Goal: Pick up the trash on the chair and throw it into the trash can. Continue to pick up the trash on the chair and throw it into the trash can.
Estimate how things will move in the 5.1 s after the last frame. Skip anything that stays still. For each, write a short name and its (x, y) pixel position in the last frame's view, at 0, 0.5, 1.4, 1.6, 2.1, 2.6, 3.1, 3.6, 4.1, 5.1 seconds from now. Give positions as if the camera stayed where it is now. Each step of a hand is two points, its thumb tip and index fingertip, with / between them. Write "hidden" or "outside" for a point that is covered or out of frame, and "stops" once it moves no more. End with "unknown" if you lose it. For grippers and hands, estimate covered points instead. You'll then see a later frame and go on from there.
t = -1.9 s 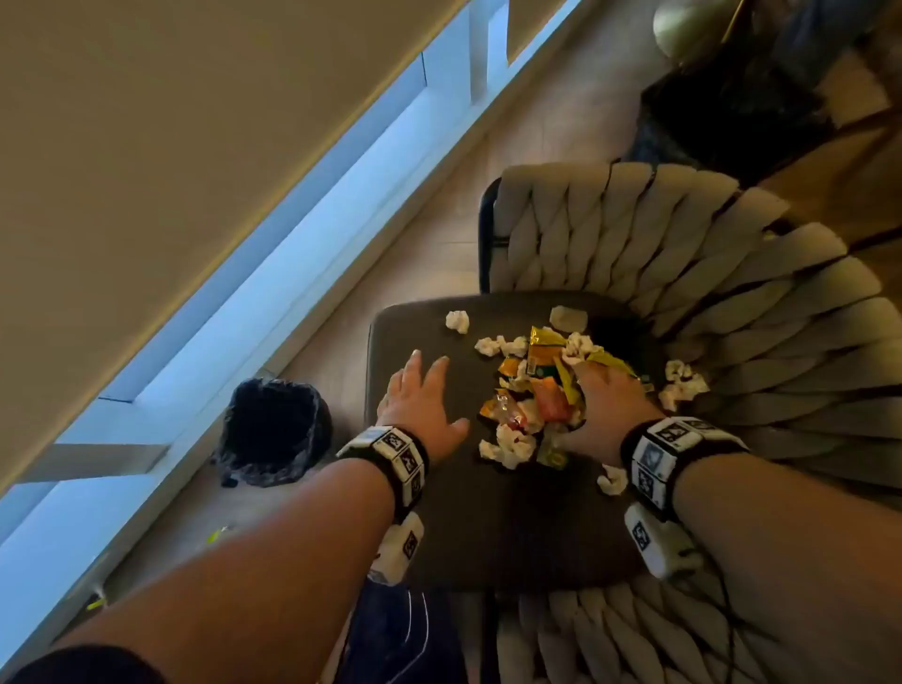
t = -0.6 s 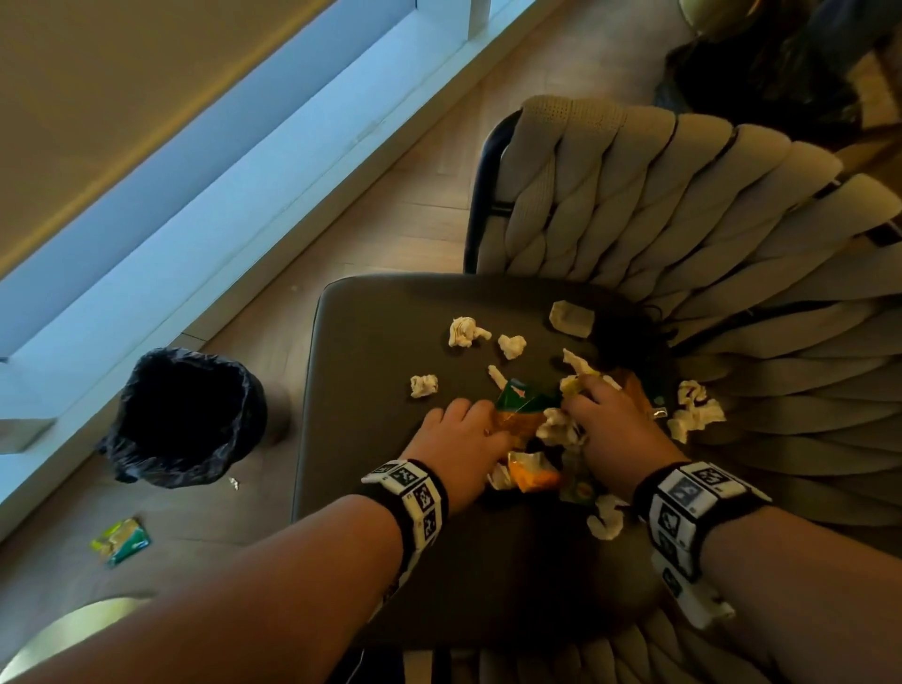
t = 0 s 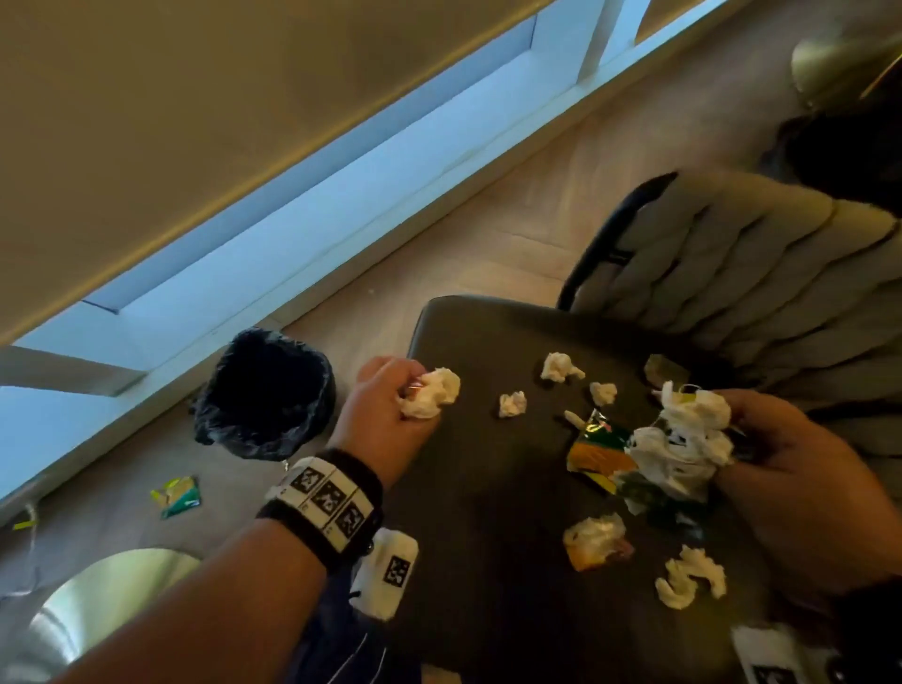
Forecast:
bunch of white tissues and wrappers: (676, 448) (417, 426) (296, 379) (283, 384) (297, 399) stops
crumpled white tissue wad: (430, 392) (242, 417) (190, 415) stops
green-orange wrappers with tissue scraps: (600, 451) (600, 451) (600, 451) (600, 451) (600, 451) (600, 451) (600, 451) (607, 440) (581, 479) (508, 433)
orange and dark wrappers with tissue: (721, 457) (721, 457) (721, 457) (721, 457) (721, 457) (721, 457) (721, 457) (721, 457) (696, 451) (644, 394)
yellow-green snack wrapper: hidden (474, 487) (326, 412) (322, 440) (350, 505) stops
left hand: (440, 406)/(434, 386) (234, 423)/(221, 428) (241, 462)/(227, 476) (244, 459)/(230, 471) (253, 472)/(230, 466) (394, 432)/(388, 384) (599, 508)/(587, 391) (634, 595)/(675, 468) (600, 485)/(621, 436) (527, 412)/(544, 386)
right hand: (708, 480)/(678, 416) (395, 424)/(368, 381) (247, 381)/(256, 363) (239, 376)/(268, 363) (263, 397)/(253, 354) (542, 346)/(547, 320) (646, 582)/(734, 498) (776, 517)/(780, 501) (662, 463)/(679, 429) (658, 418)/(638, 402)

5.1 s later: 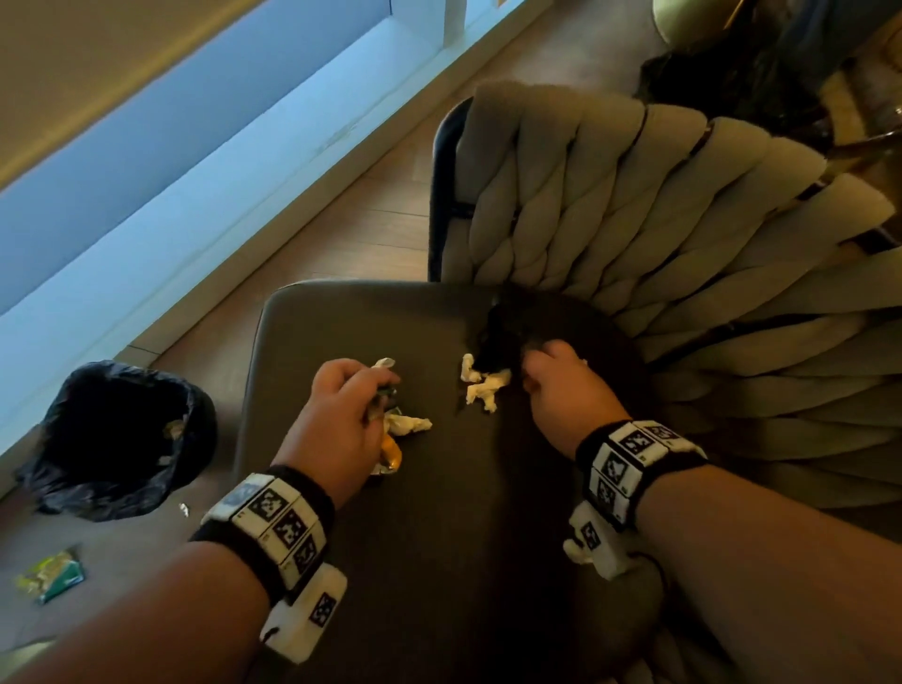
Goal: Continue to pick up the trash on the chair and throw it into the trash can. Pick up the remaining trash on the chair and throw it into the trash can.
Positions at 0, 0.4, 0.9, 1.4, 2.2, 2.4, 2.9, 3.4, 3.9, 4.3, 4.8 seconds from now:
green-orange wrappers with tissue scraps: (389, 430) (160, 419) (86, 497) (148, 446) stops
orange and dark wrappers with tissue: (536, 360) (532, 476) (334, 457) (283, 450) (172, 415) stops
curled white tissue: (576, 549) (576, 549) (576, 549) (576, 549) (576, 549) (576, 549) (576, 549) (580, 530) (462, 503) (65, 486) (92, 477)
tissue scraps with black wrapper: (486, 381) (486, 381) (486, 381) (486, 381) (486, 381) (486, 381) (485, 372) (503, 397) (470, 396) (399, 448) (121, 459)
left hand: (381, 406)/(398, 373) (95, 396)/(98, 381) outside/(14, 515) outside/(38, 484) (88, 549)/(113, 564) (98, 504)/(110, 504) (301, 457)/(296, 398) (553, 587)/(584, 508) (463, 512)/(468, 495) (54, 485)/(64, 491) (33, 506)/outside
right hand: (537, 384)/(519, 370) (489, 465)/(475, 449) (217, 456)/(190, 436) (129, 463)/(88, 445) (39, 409)/(51, 409) (70, 394)/(70, 404) (480, 397)/(482, 352) (520, 402)/(507, 396) (489, 421)/(459, 364) (384, 461)/(357, 437) (81, 471)/(57, 463)

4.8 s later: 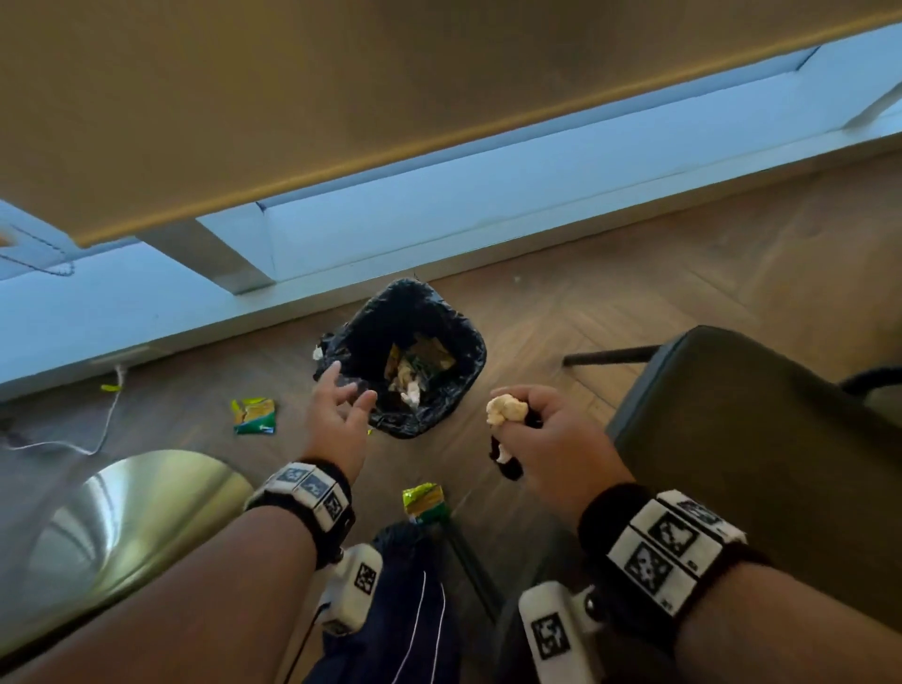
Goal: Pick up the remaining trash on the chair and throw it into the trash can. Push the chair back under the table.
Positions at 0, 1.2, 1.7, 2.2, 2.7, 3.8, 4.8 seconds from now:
woven-back chair: (761, 479) (761, 479) (761, 479) outside outside outside outside
left hand: (368, 394)/(337, 366) (476, 414)/(473, 415) outside outside outside unknown
right hand: (499, 423)/(488, 405) (664, 478)/(642, 466) outside unknown

